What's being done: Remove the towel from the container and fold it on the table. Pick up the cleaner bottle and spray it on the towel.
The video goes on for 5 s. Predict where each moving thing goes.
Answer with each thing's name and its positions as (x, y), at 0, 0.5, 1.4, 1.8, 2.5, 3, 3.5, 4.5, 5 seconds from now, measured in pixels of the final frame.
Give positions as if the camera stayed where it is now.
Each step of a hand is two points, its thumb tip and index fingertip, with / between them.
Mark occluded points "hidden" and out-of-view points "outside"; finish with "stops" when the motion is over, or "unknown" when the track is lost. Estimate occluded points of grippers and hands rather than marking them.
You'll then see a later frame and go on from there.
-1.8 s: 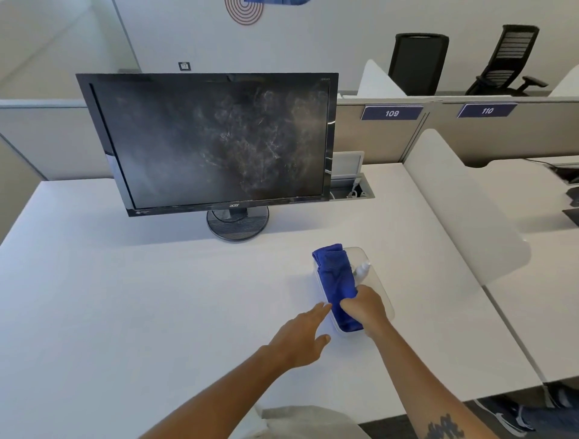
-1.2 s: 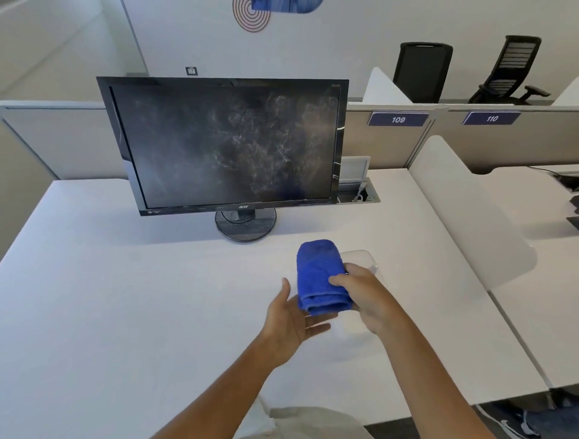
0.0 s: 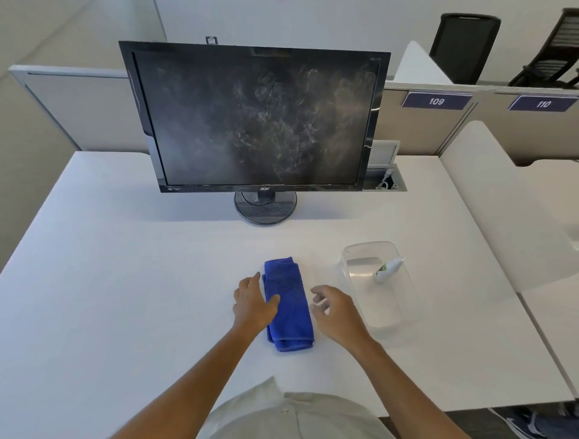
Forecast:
small white cleaner spray bottle: (388, 270) (390, 268) (393, 265) (364, 262) (312, 285) (306, 296) (314, 311) (313, 330) (317, 341)
left hand: (276, 296)/(256, 275) (346, 315)/(333, 277) (362, 329)/(352, 286) (349, 297)/(336, 263) (304, 310)/(302, 293) (286, 317)/(306, 312) (270, 328)/(285, 328) (246, 323)/(257, 319) (274, 331)/(283, 330)
right hand: (313, 304)/(311, 291) (383, 267)/(388, 249) (394, 277)/(393, 263) (359, 258)/(365, 247) (304, 275)/(316, 284) (319, 267)/(293, 275) (312, 282)/(300, 308) (307, 307)/(307, 333) (312, 307)/(304, 333)

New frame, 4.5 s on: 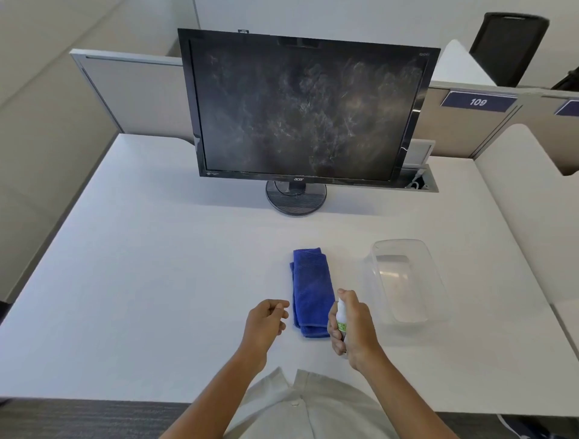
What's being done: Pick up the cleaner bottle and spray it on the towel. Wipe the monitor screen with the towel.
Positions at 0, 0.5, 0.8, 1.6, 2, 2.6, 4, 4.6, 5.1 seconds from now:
blue microfiber towel: (313, 292) (313, 292) (313, 292) (313, 292) (313, 292) (313, 292) (385, 142) (392, 56) (242, 65)
small white cleaner spray bottle: (342, 319) (345, 329) (358, 314) (372, 316) (371, 318) (371, 318) (371, 318) hidden hidden
left hand: (276, 306)/(287, 304) (303, 316)/(312, 316) (342, 326)/(349, 316) (364, 320)/(366, 310) (357, 314)/(357, 300) (302, 302)/(297, 275) (243, 117)/(246, 97) (225, 30)/(238, 38) outside/(240, 37)
right hand: (338, 295)/(337, 320) (343, 296)/(333, 320) (348, 311)/(349, 309) (362, 321)/(366, 313) (359, 316)/(364, 296) (321, 291)/(333, 273) (389, 139)/(392, 129) (366, 83)/(380, 69) (254, 94)/(234, 72)

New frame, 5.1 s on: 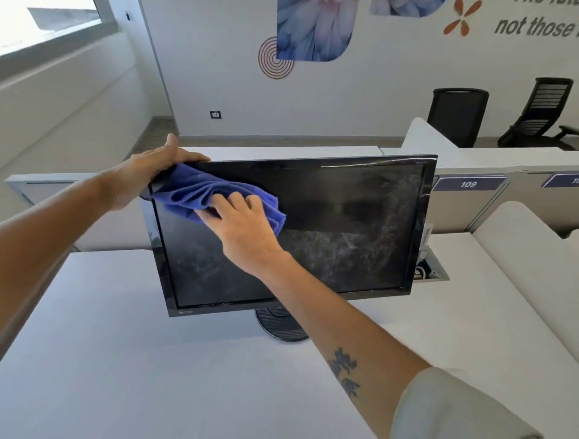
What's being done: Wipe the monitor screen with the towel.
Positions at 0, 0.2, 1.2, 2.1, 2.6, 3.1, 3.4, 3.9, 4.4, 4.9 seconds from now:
blue microfiber towel: (215, 195) (298, 181) (395, 230) (308, 221) (302, 190) (186, 245) (182, 184) (189, 274) (204, 299) (225, 190)
left hand: (182, 134)/(210, 163) (181, 132)/(213, 162) (182, 136)/(211, 159) (181, 136)/(212, 162) (175, 122)/(212, 156) (159, 107)/(210, 165) (172, 100)/(208, 175) (169, 105)/(196, 142) (170, 109)/(195, 142) (172, 109)/(214, 164)
right hand: (232, 223)/(206, 201) (313, 210)/(294, 185) (370, 236)/(392, 216) (290, 244)/(303, 219) (295, 226)/(297, 188) (199, 260)/(167, 253) (202, 203)/(171, 183) (213, 283)/(181, 273) (233, 321)/(202, 301) (254, 219)/(228, 192)

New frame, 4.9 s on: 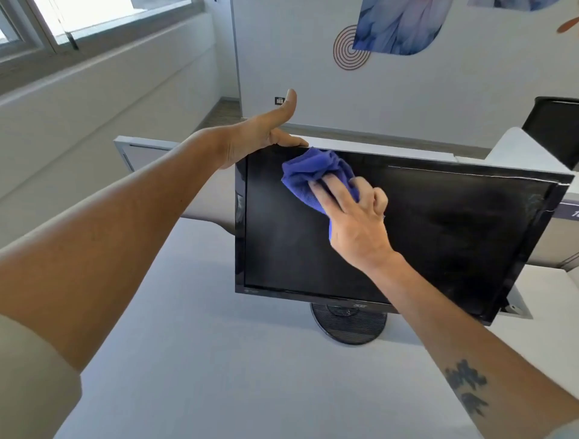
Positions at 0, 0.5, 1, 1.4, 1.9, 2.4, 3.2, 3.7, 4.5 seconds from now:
blue microfiber towel: (318, 179) (337, 240) (352, 293) (401, 189) (388, 275) (425, 284) (442, 301) (466, 236) (490, 245)
left hand: (303, 88)/(314, 151) (303, 89)/(312, 152) (301, 94)/(313, 148) (305, 94)/(314, 147) (306, 97)/(314, 150) (310, 98)/(315, 149) (309, 101)/(314, 148) (301, 99)/(310, 147) (301, 105)/(312, 146)
right hand: (340, 214)/(319, 182) (361, 260)/(336, 239) (380, 308)/(351, 291) (424, 221)/(408, 195) (411, 289)/(382, 277) (446, 299)/(429, 282) (463, 330)/(453, 312) (469, 265)/(469, 249) (471, 266)/(485, 251)

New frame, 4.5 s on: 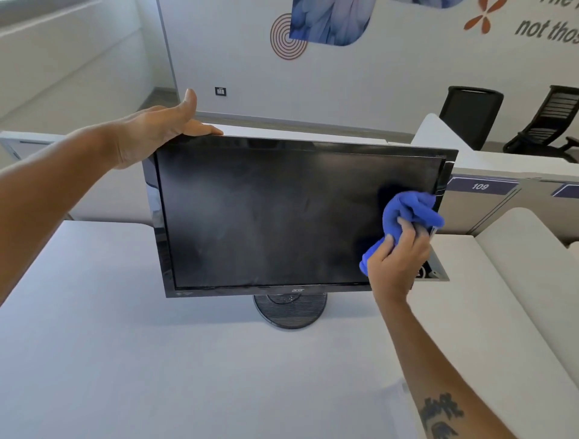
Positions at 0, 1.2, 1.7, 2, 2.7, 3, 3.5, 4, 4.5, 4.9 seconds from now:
blue microfiber towel: (404, 220) (362, 179) (424, 202) (406, 267) (392, 177) (330, 167) (208, 164) (198, 223) (208, 250) (202, 181)
left hand: (196, 88)/(226, 134) (196, 97)/(225, 134) (201, 93)/(230, 134) (198, 96)/(221, 136) (190, 87)/(224, 133) (186, 81)/(225, 133) (193, 78)/(223, 141) stops
right hand: (390, 240)/(401, 225) (355, 209)/(359, 188) (413, 219)/(424, 206) (397, 284)/(401, 274) (376, 177)/(395, 171) (312, 178)/(324, 164) (191, 192)/(183, 160) (201, 248)/(179, 225) (206, 273)/(189, 261) (199, 208)/(176, 178)

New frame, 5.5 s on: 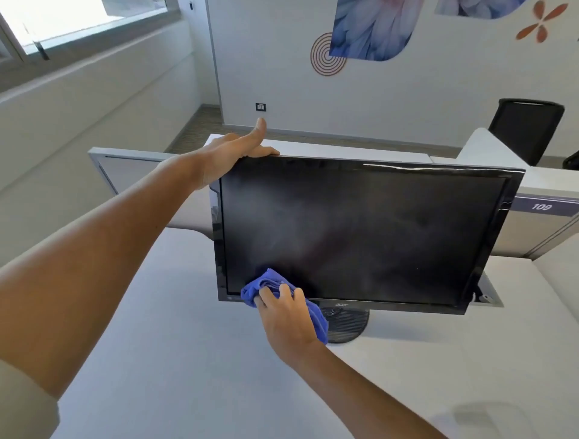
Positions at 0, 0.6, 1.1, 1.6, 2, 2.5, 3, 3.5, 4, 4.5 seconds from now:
blue microfiber towel: (279, 294) (382, 300) (465, 321) (402, 324) (359, 325) (337, 329) (304, 329) (251, 326) (265, 326) (346, 331)
left hand: (267, 116)/(281, 154) (269, 122)/(282, 155) (271, 124)/(284, 155) (278, 146)/(284, 153) (267, 159)/(279, 152) (264, 162)/(276, 153) stops
right hand: (275, 328)/(268, 308) (385, 318)/(370, 303) (450, 314)/(444, 298) (385, 314)/(381, 306) (334, 318)/(337, 306) (316, 310)/(317, 304) (281, 310)/(280, 306) (230, 310)/(231, 308) (247, 314)/(250, 305) (336, 315)/(334, 299)

